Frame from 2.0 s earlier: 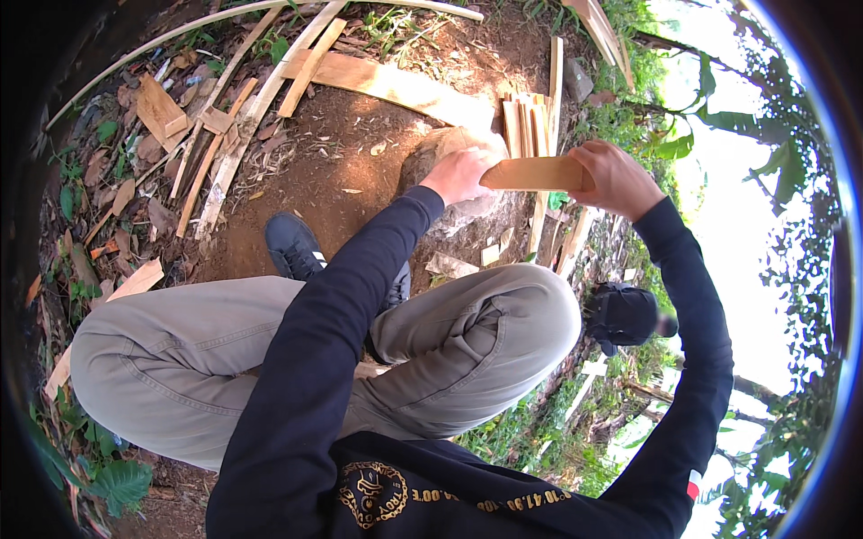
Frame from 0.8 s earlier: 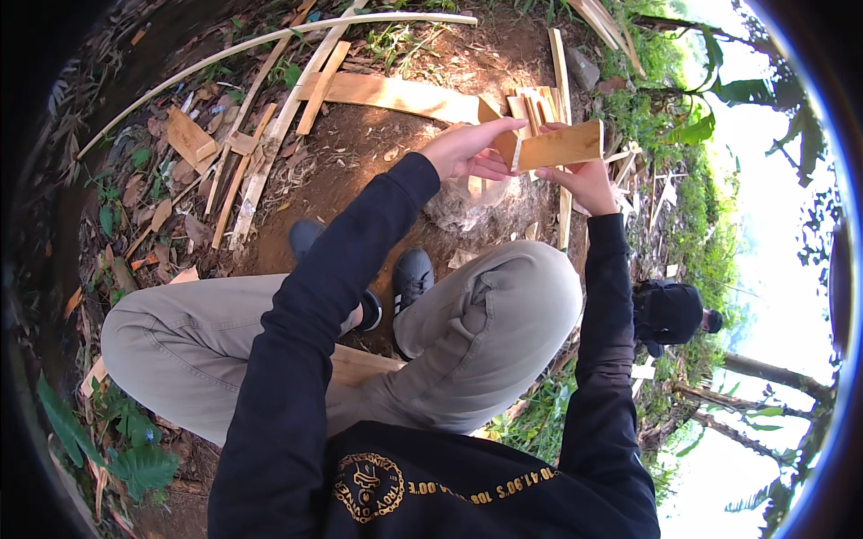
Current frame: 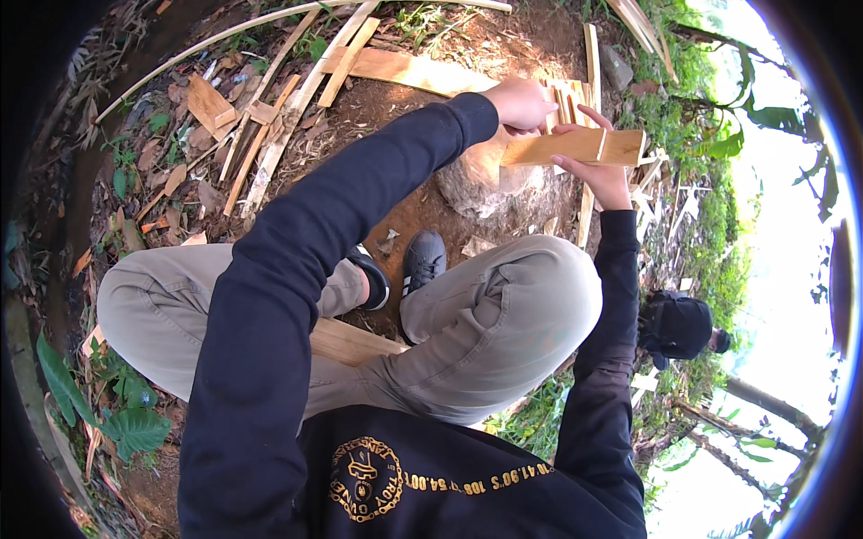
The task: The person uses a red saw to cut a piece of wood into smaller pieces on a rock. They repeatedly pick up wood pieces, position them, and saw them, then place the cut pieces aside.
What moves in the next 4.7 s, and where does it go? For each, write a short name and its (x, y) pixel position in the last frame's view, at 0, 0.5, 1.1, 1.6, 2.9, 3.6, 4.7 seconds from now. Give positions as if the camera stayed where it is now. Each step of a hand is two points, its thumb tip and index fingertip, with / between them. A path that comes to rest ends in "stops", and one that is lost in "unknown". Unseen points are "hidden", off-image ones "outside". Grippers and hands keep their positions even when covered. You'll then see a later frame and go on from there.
long wooden plank: (573, 148) (587, 152) (593, 168) (591, 168) (645, 179) (593, 127) (585, 128)
short wooden plank: (553, 148) (562, 151) (571, 165) (569, 167) (626, 172) (563, 127) (559, 130)
left hand: (557, 113)/(539, 122) (514, 174)/(521, 140) (517, 174)/(528, 143) (516, 180)/(523, 150) (540, 177)/(550, 93) (536, 157)/(541, 121) (533, 156)/(542, 125)
right hand: (553, 158)/(571, 113) (564, 171)/(574, 127) (560, 181)/(571, 144) (561, 181)/(573, 142) (654, 227)/(688, 182) (547, 143)/(557, 112) (562, 150)/(571, 118)

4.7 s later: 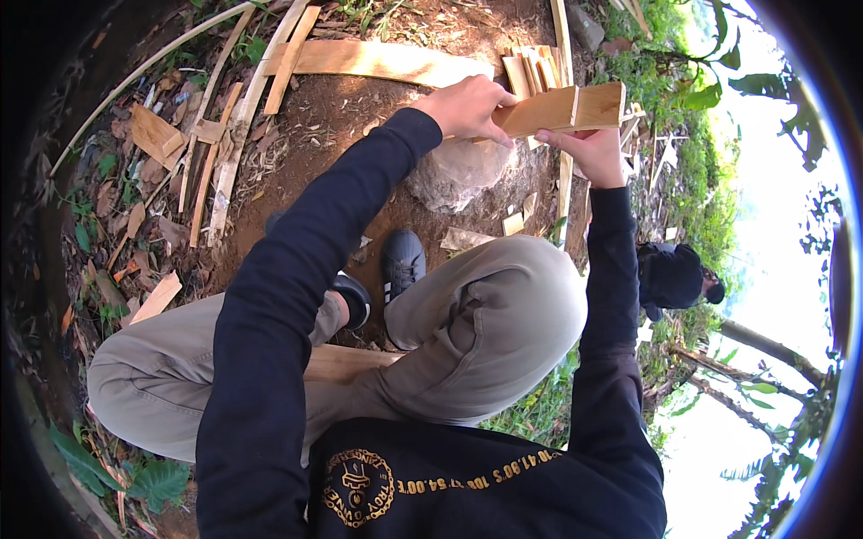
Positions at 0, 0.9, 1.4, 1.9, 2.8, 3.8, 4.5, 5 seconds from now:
long wooden plank: (566, 109) (611, 159) (652, 216) (639, 194) (651, 200) (641, 182) (642, 173) (628, 156)
short wooden plank: (537, 113) (585, 152) (592, 163) (545, 39) (576, 26) (397, 78) (392, 93) (352, 92)
left hand: (510, 145)/(517, 107) (553, 184)/(550, 130) (568, 199)/(560, 130) (598, 119)/(589, 89) (642, 151)/(632, 108) (426, 72)/(447, 63) (417, 77)/(440, 71) (379, 86)/(397, 71)
right hand: (542, 137)/(550, 99) (581, 171)/(598, 127) (650, 256)/(668, 177) (700, 276)/(697, 204) (681, 250)/(676, 183) (712, 303)/(747, 200) (697, 283)/(769, 270) (726, 254)/(731, 252)

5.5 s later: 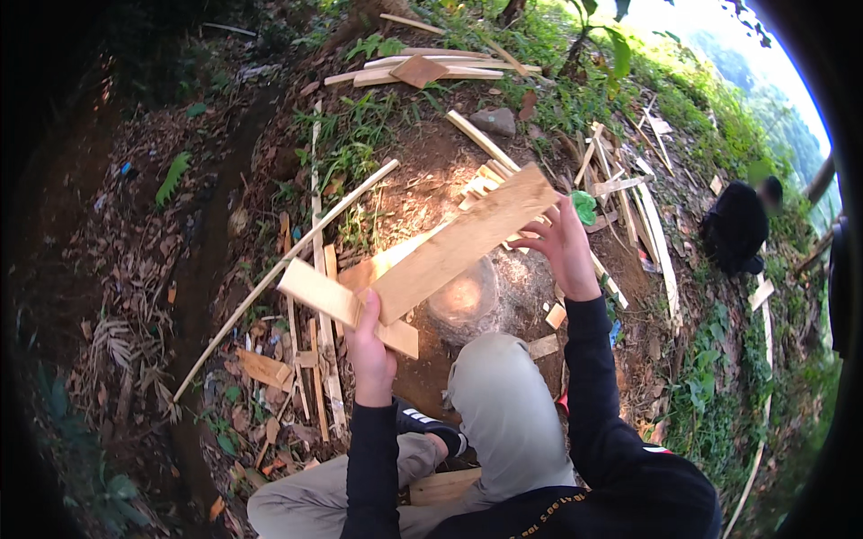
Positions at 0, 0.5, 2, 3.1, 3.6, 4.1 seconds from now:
long wooden plank: (465, 243) (454, 268) (492, 244) (502, 235) (536, 223) (597, 240)
short wooden plank: (347, 307) (345, 225) (484, 239) (485, 249) (500, 255) (553, 267)
left hand: (366, 293)/(364, 282) (372, 222)/(374, 230) (497, 269)/(481, 230) (498, 277)/(482, 240) (502, 283)/(486, 249) (541, 294)/(522, 241)
right hand: (573, 197)/(536, 196) (501, 244)/(472, 291) (485, 283)/(476, 255) (484, 287)/(477, 258) (487, 296)/(481, 259) (493, 322)/(486, 266)

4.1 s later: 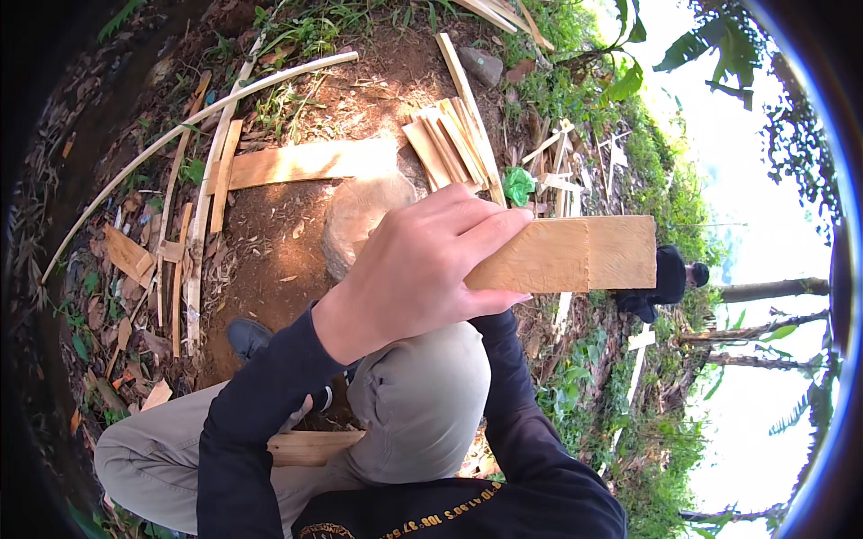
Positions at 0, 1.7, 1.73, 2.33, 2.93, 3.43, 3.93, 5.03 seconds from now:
long wooden plank: (593, 253) (451, 167) (449, 164) (447, 172) (455, 173) (453, 199) (450, 177) (500, 184)
short wooden plank: (526, 256) (407, 194) (408, 195) (408, 190) (416, 191) (434, 207) (433, 184) (487, 179)
left hand: (508, 287)/(523, 215) (408, 217)/(407, 161) (412, 219)/(412, 161) (412, 222)/(406, 177) (415, 220)/(414, 171) (461, 217)/(443, 182) (432, 220)/(441, 169) (419, 184)/(418, 154)
right hand: (413, 284)/(428, 212) (398, 229)/(400, 184) (394, 231)/(397, 187) (386, 235)/(391, 203) (385, 237)/(393, 206) (398, 252)/(397, 209) (398, 227)/(405, 194) (470, 192)/(446, 181)

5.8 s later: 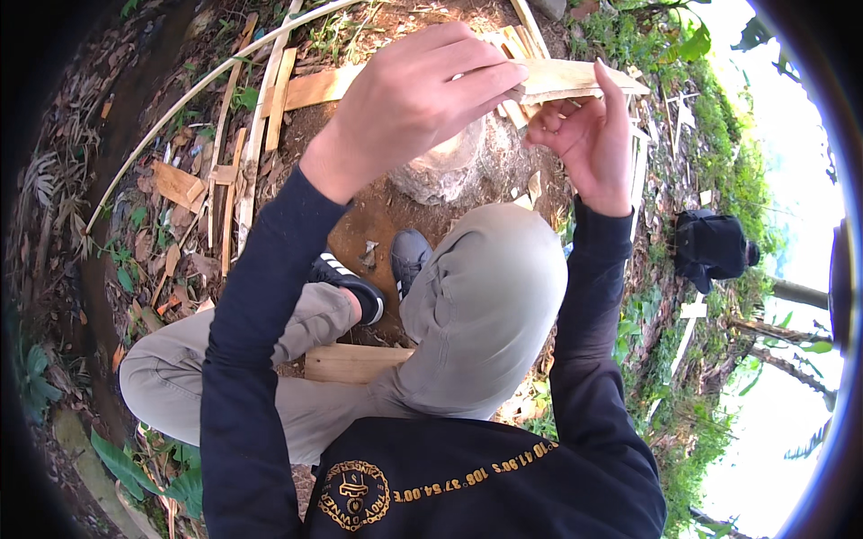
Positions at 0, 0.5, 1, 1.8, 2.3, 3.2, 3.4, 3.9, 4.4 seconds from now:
long wooden plank: (566, 84) (546, 114) (569, 127) (477, 135) (464, 143) (453, 143) stops
short wooden plank: (550, 75) (556, 103) (557, 127) (460, 133) (449, 140) (439, 139) stops
hand saw with red handle and blue blade: hidden hidden hidden (546, 268) (546, 268) (546, 268) (546, 268) (529, 276) (530, 278)
left hand: (492, 93)/(518, 75) (569, 172)/(526, 15) (565, 160)/(531, 18) (412, 87)/(386, 122) (414, 99)/(388, 121) (461, 119)/(447, 122) stops
right hand: (590, 72)/(550, 83) (587, 88)/(541, 71) (619, 114)/(575, 90) (495, 139)/(484, 144) (490, 153)/(482, 168) (477, 151)/(472, 167) (475, 147)/(468, 163) (505, 292)/(507, 298) (484, 308)/(499, 300)

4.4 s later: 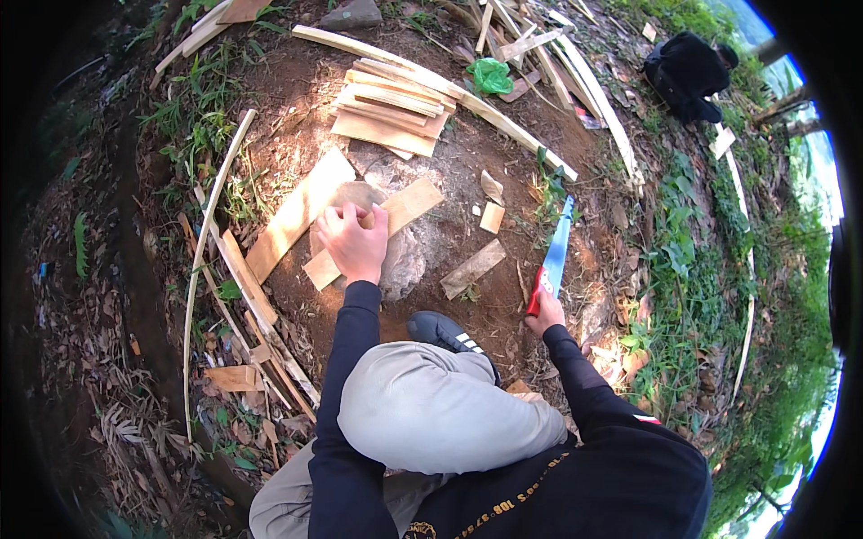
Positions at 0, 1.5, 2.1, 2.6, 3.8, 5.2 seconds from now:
hand saw with red handle and blue blade: (552, 263) (439, 247) (429, 233) (436, 234) (430, 230) (423, 226)
right hand: (531, 314)/(540, 298) (464, 301)/(478, 315) (466, 302)/(484, 311) (460, 293)/(475, 301) stops

